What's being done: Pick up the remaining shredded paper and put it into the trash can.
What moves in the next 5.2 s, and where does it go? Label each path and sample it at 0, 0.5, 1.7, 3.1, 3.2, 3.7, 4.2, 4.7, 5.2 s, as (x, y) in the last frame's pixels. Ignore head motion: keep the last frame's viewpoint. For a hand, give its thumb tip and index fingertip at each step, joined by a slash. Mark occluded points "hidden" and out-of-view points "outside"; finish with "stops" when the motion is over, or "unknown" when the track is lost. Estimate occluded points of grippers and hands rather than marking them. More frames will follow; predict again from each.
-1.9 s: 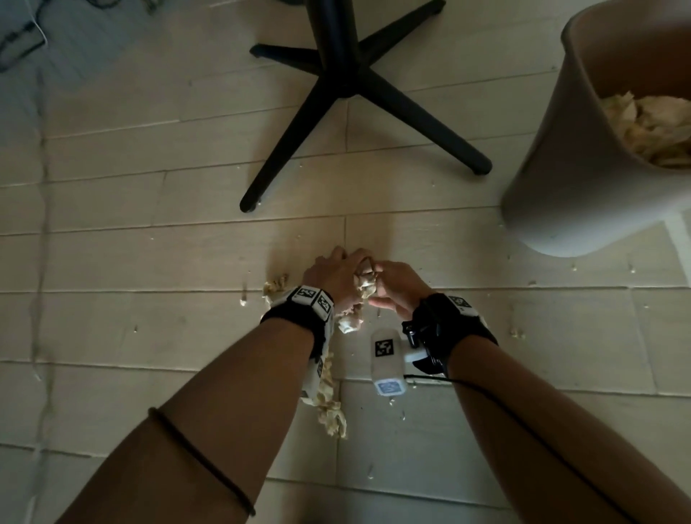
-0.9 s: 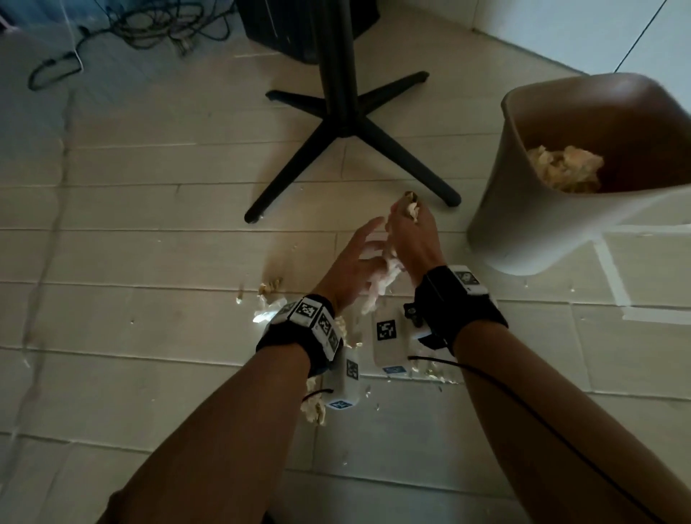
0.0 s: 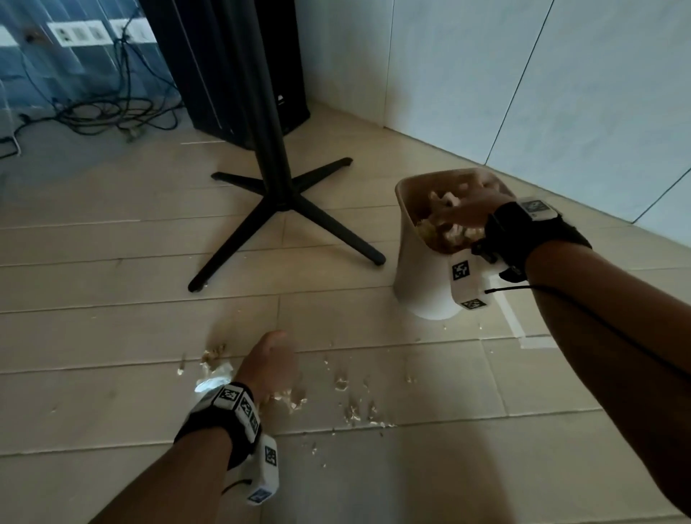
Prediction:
bunch of yellowish shredded paper: (288, 400) (288, 400) (270, 409) (345, 330) (346, 330) (370, 304) (431, 202) (455, 232) (455, 232)
white crumpled paper piece: (213, 380) (213, 380) hidden hidden (335, 334) (347, 320) (349, 312) (357, 362) (359, 360)
left hand: (290, 355)/(286, 333) (228, 347)/(223, 337) (264, 410)/(268, 391) (347, 346)/(334, 301) (350, 355)/(329, 292) (355, 342)/(339, 281) (344, 321)/(354, 311) (312, 348)/(313, 348) (366, 373)/(358, 340)
right hand: (426, 216)/(464, 180) (343, 181)/(349, 162) (291, 396)/(279, 384) (335, 317)/(327, 334) (347, 320)/(337, 328) (356, 299)/(355, 306) (432, 186)/(416, 208) (446, 198)/(464, 197) (376, 188)/(369, 184)

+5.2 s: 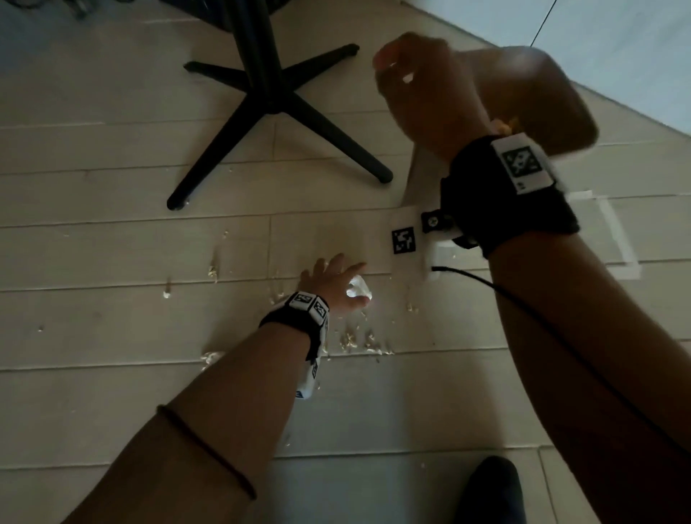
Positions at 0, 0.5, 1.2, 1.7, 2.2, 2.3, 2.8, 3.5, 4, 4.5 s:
white crumpled paper piece: (358, 287) (322, 321) (246, 297) (228, 285) (183, 310) (193, 320) (222, 372) (289, 403) stops
clump of shredded paper scraps: (212, 359) (212, 359) (212, 359) (212, 359) (212, 359) (212, 359) (209, 405) (270, 423) (289, 348) (324, 322)
small crumpled paper scrap: hidden hidden (256, 414) (256, 414) (256, 414) (256, 414) (256, 414) (282, 423) hidden hidden
left hand: (365, 302)/(358, 266) (310, 316)/(329, 304) (244, 304)/(252, 288) (217, 295)/(221, 288) (170, 323)/(185, 302) (181, 335)/(191, 315) (222, 394)/(222, 364) (268, 423)/(281, 392) (287, 347)/(290, 342) (336, 334)/(319, 289)
right hand: (389, 62)/(379, 57) (333, 287)/(326, 268) (292, 324)/(284, 298) (263, 308)/(267, 300) (266, 311)/(266, 304) (265, 307)/(266, 302) (245, 300)/(247, 297) (298, 314)/(300, 311) (305, 350)/(299, 361) (327, 289)/(312, 321)

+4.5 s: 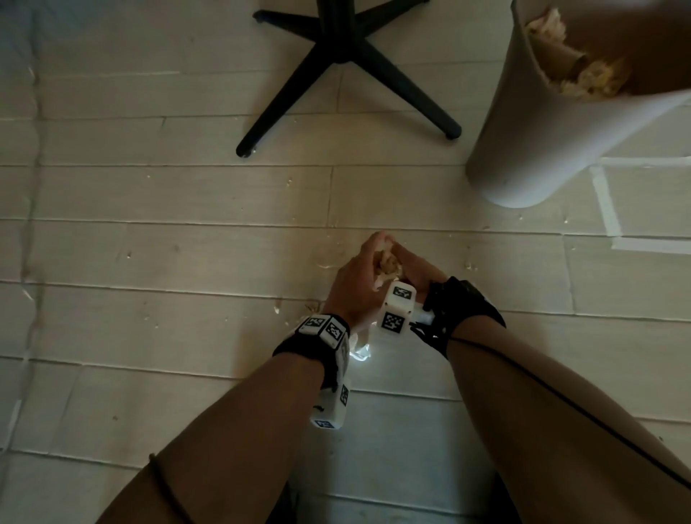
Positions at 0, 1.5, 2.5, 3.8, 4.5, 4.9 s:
white crumpled paper piece: (360, 348) (360, 348) hidden hidden (427, 323) (400, 292)
clump of shredded paper scraps: (388, 265) (363, 270) hidden (435, 304) (440, 287) (408, 256)
left hand: (399, 277)/(384, 233) (321, 269)/(326, 267) (319, 311)/(325, 308) (357, 276)/(364, 275) (337, 246)/(343, 248) (337, 242)/(346, 245)
right hand: (388, 237)/(371, 267) (352, 284)/(360, 261) (355, 318)/(346, 322) (435, 303)/(435, 303) (431, 285)/(423, 287) (398, 257)/(396, 266)

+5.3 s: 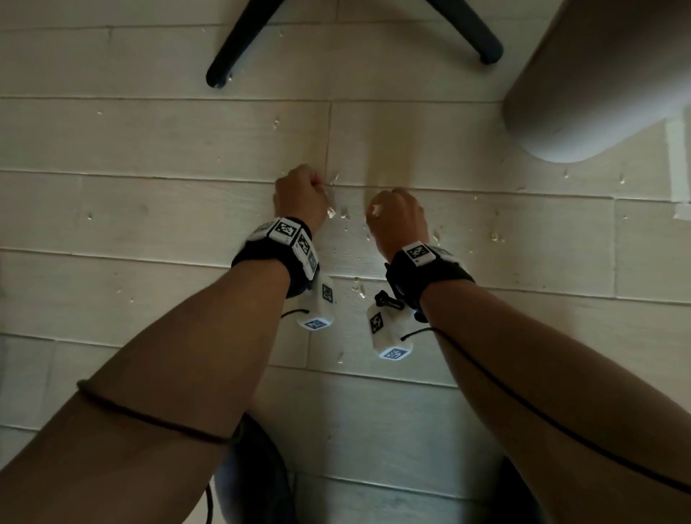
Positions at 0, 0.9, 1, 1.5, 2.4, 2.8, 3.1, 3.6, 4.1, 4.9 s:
white crumpled paper piece: (407, 266) (400, 255) (399, 258) (410, 252) (432, 239) hidden hidden hidden hidden hidden
clump of shredded paper scraps: (377, 211) (410, 211) (416, 216) hidden hidden (434, 187) (444, 214) (415, 246) (422, 250) (452, 270)
left hand: (315, 183)/(323, 184) (340, 215)/(343, 215) (344, 221)/(350, 218) (431, 219)/(433, 213) (309, 131)/(319, 127) (275, 126)/(276, 123) (282, 138)/(277, 139) (363, 278)/(368, 269) (361, 292)/(361, 291) (397, 204)/(405, 202)
right hand: (375, 205)/(372, 211) (404, 214)/(393, 208) (408, 220)/(391, 216) (441, 188)/(406, 212) (411, 162)/(411, 195) (409, 171)/(411, 190) (420, 206)/(424, 209) (406, 243)/(401, 238) (422, 253)/(420, 247) (442, 268)/(444, 258)

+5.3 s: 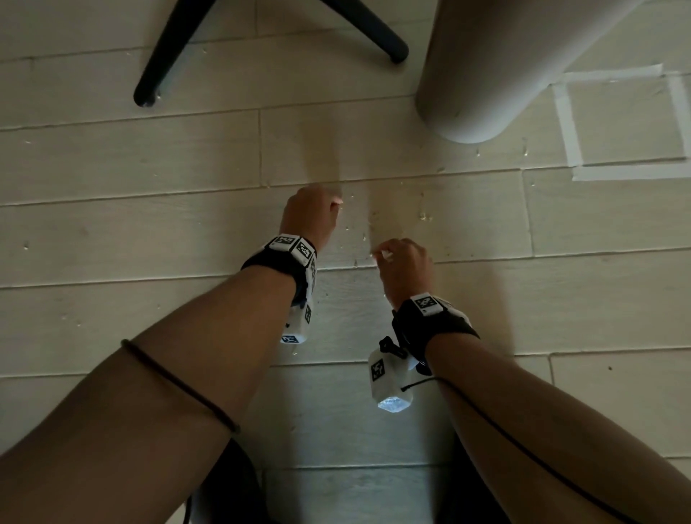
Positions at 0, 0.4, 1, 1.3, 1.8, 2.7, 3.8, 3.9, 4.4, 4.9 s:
white crumpled paper piece: hidden hidden hidden hidden (525, 142) outside outside stops
clump of shredded paper scraps: (385, 255) (408, 238) (430, 217) (432, 215) (530, 114) outside hidden hidden hidden hidden
left hand: (338, 200)/(340, 200) (357, 212)/(360, 215) (366, 235)/(369, 220) (355, 203)/(359, 207) outside outside (406, 183)/(400, 181) (405, 178)/(397, 178) (401, 173)/(398, 176) (384, 187)/(382, 182)
right hand: (377, 253)/(375, 251) (401, 238)/(404, 234) (424, 222)/(421, 212) (429, 217)/(426, 215) (521, 77)/(518, 88) outside (462, 173)/(468, 155) (460, 172)/(466, 158) (450, 168)/(440, 163) (449, 179)/(444, 174)

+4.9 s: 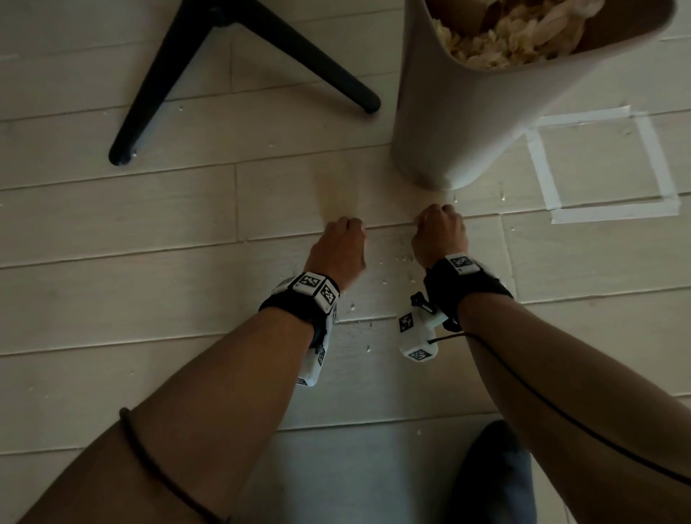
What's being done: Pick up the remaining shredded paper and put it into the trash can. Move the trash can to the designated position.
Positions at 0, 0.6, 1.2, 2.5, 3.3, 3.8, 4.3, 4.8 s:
beige trash can: (497, 78) (497, 78) (497, 78) (497, 78) (497, 78) (567, 7) hidden hidden
left hand: (361, 238)/(360, 233) (401, 259)/(404, 264) (416, 258)/(409, 258) outside (409, 46)/(406, 3) (440, 140)/(434, 134) unknown
right hand: (427, 228)/(423, 221) (423, 278)/(418, 271) (430, 291)/(425, 283) outside (643, 5)/(672, 29) (635, 42)/(611, 40) unknown

